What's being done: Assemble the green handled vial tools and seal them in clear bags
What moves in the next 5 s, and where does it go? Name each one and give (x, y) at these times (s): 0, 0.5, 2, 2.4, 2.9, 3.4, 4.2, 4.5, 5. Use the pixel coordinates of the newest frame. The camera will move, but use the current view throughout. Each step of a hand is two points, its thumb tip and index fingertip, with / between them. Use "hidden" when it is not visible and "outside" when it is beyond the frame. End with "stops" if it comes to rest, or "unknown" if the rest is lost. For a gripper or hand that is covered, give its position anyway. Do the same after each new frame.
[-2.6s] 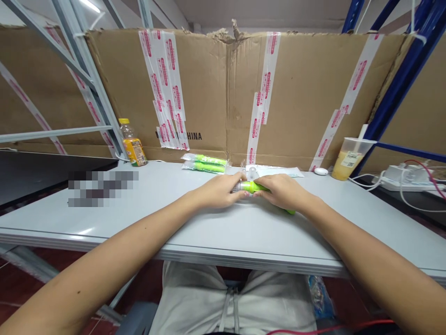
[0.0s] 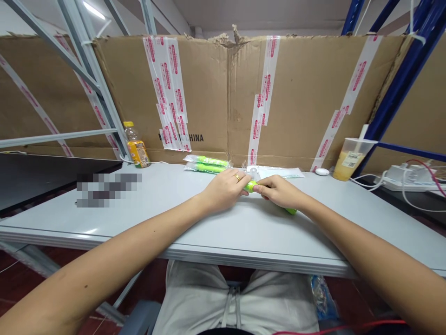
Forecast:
green handled vial tool: (251, 186) (247, 166) (239, 161) (234, 160) (236, 162) (243, 165) (251, 169) (253, 170) (254, 173)
clear plastic bag: (279, 171) (279, 171) (272, 163) (270, 164) (266, 168) (264, 169) (264, 171) (263, 171) (263, 176)
left hand: (247, 190)/(248, 184) (235, 176)/(233, 167) (231, 171)/(228, 163) (224, 168)/(225, 158) (221, 164)/(227, 152) (222, 166)/(229, 159) (229, 171)/(235, 163) (231, 171)/(233, 166) (242, 172)/(237, 160)
right hand: (251, 188)/(265, 199) (289, 175)/(285, 164) (277, 174)/(276, 156) (276, 177)/(275, 158) (270, 179)/(270, 165) (267, 180)/(267, 169) (266, 181)/(267, 171) (262, 183)/(266, 172) (258, 181)/(258, 178)

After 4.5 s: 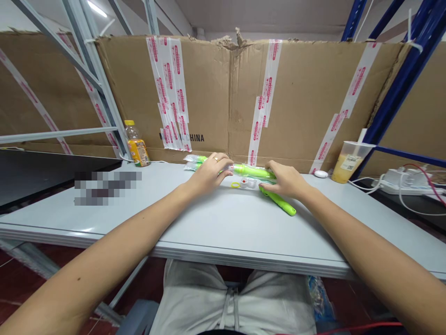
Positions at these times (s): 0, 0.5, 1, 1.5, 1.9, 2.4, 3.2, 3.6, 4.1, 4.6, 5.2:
green handled vial tool: (253, 171) (254, 174) (256, 175) (257, 177) (257, 177) (260, 175) (259, 179) (261, 177) (262, 184) (261, 179) (262, 210)
clear plastic bag: (263, 172) (263, 177) (264, 178) (264, 178) (264, 179) (265, 177) (264, 180) (264, 179) (260, 181) (257, 177) (266, 215)
left hand: (231, 172)/(234, 167) (242, 173)/(237, 162) (240, 172)/(237, 166) (243, 177)/(241, 169) (244, 175)/(240, 169) (244, 172)/(238, 165) (243, 183)/(243, 173) (240, 177)/(243, 171) (244, 180)/(246, 182) (243, 166)/(243, 168) (244, 170)/(241, 163)
right hand: (262, 184)/(266, 173) (258, 183)/(258, 179) (259, 185)/(258, 178) (261, 185)/(260, 179) (260, 186)/(260, 180) (261, 184)/(264, 181) (258, 187)/(263, 179) (259, 185)/(262, 178) (257, 187)/(260, 181) (253, 182)/(261, 176) (241, 175)/(254, 184)

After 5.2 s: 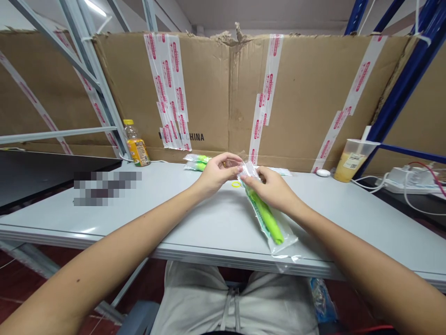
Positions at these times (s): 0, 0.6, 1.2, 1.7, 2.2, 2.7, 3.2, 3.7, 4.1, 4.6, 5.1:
green handled vial tool: (263, 210) (260, 223) (247, 218) (248, 220) (251, 215) (253, 214) (251, 216) (252, 215) (254, 215) (251, 220) (250, 223)
clear plastic bag: (267, 216) (262, 225) (247, 225) (248, 227) (252, 222) (255, 221) (252, 223) (252, 221) (256, 220) (252, 225) (251, 227)
left hand: (244, 169)/(241, 162) (249, 178)/(245, 165) (247, 175)/(243, 176) (247, 177)/(243, 177) (248, 174)/(247, 171) (247, 173)/(246, 168) (240, 174)/(243, 176) (248, 173)/(244, 173) (248, 172)/(240, 166) (251, 174)/(253, 180) (250, 176)/(253, 180)
right hand: (242, 175)/(255, 183) (254, 176)/(260, 178) (250, 177)/(254, 178) (254, 180)/(253, 177) (256, 176)/(259, 173) (259, 175)/(261, 174) (263, 174)/(261, 178) (255, 171)/(262, 177) (254, 171)/(260, 178) (249, 171)/(249, 179) (249, 174)/(253, 180)

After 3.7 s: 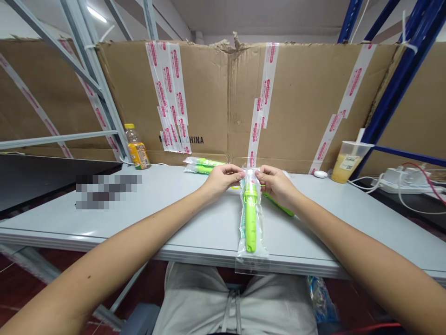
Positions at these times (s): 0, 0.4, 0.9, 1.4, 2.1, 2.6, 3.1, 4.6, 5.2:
green handled vial tool: (251, 215) (253, 215) (250, 220) (248, 222) (244, 191) (202, 162) hidden (202, 180) (202, 180)
green handled vial tool: (278, 204) (278, 204) (278, 204) (278, 204) (278, 204) (278, 204) (278, 204) (263, 189) (254, 191)
clear plastic bag: (251, 221) (255, 219) (250, 224) (249, 227) (246, 196) (204, 163) hidden (201, 181) (201, 181)
small yellow ring: (236, 188) (236, 188) (236, 188) (236, 188) (236, 188) (236, 188) (236, 188) (236, 183) (245, 183)
left hand: (247, 175)/(243, 175) (246, 174)/(239, 168) (250, 176)/(252, 182) (249, 177)/(252, 182) (226, 161)/(230, 163) (180, 159)/(180, 155) unknown
right hand: (253, 172)/(261, 179) (253, 173)/(259, 180) (247, 173)/(248, 181) (248, 176)/(251, 181) (255, 166)/(254, 175) (258, 169)/(259, 175) (257, 173)/(259, 177) (261, 194)/(256, 184) (254, 193)/(247, 185)

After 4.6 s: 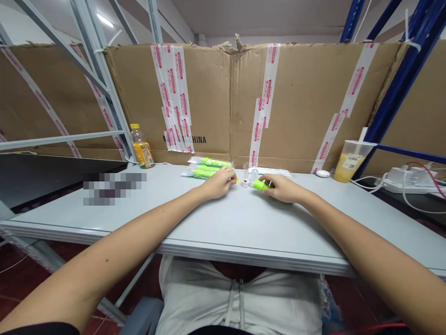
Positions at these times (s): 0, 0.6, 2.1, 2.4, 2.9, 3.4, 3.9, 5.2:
green handled vial tool: (263, 186) (254, 186) (249, 184) (249, 186) (256, 182) (257, 185) (257, 185) (258, 196)
small yellow ring: (238, 181) (245, 179) (251, 178) hidden hidden hidden hidden hidden
left hand: (235, 182)/(235, 185) (247, 178)/(244, 182) (253, 176)/(251, 179) (246, 178)/(245, 183) (248, 180)/(250, 170) (252, 185)/(253, 180) (253, 181)/(253, 179) (242, 184)/(251, 171)
right hand: (263, 192)/(257, 183) (255, 191)/(249, 183) (250, 187)/(251, 177) (251, 190)/(248, 176) (254, 185)/(256, 177) (253, 189)/(258, 190) (253, 188)/(255, 189) (259, 202)/(264, 199)

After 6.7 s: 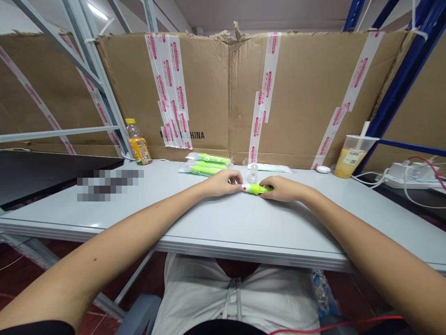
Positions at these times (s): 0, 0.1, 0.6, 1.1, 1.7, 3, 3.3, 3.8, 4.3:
green handled vial tool: (259, 190) (260, 189) (260, 188) (264, 187) (268, 183) (264, 186) (261, 185) stops
small white insert with red dot: (245, 188) (247, 188) (253, 190) (256, 188) (259, 183) (253, 187) hidden hidden hidden
clear plastic vial cap: (253, 173) (253, 173) (253, 173) (252, 173) (248, 179) (249, 186) (248, 184) stops
left hand: (243, 189)/(242, 186) (245, 190)/(244, 187) (252, 191)/(251, 188) (251, 179)/(257, 171) (246, 180)/(244, 174) (252, 190)/(252, 187) (247, 190)/(252, 181) (252, 185)/(251, 185) (253, 190)/(253, 180)
right hand: (262, 195)/(265, 195) (262, 196)/(264, 195) (254, 194)/(257, 193) (257, 190)/(254, 187) (264, 187)/(263, 185) (268, 190)/(264, 187) (265, 187)/(263, 190) (263, 186)/(260, 187) (263, 183)/(261, 187)

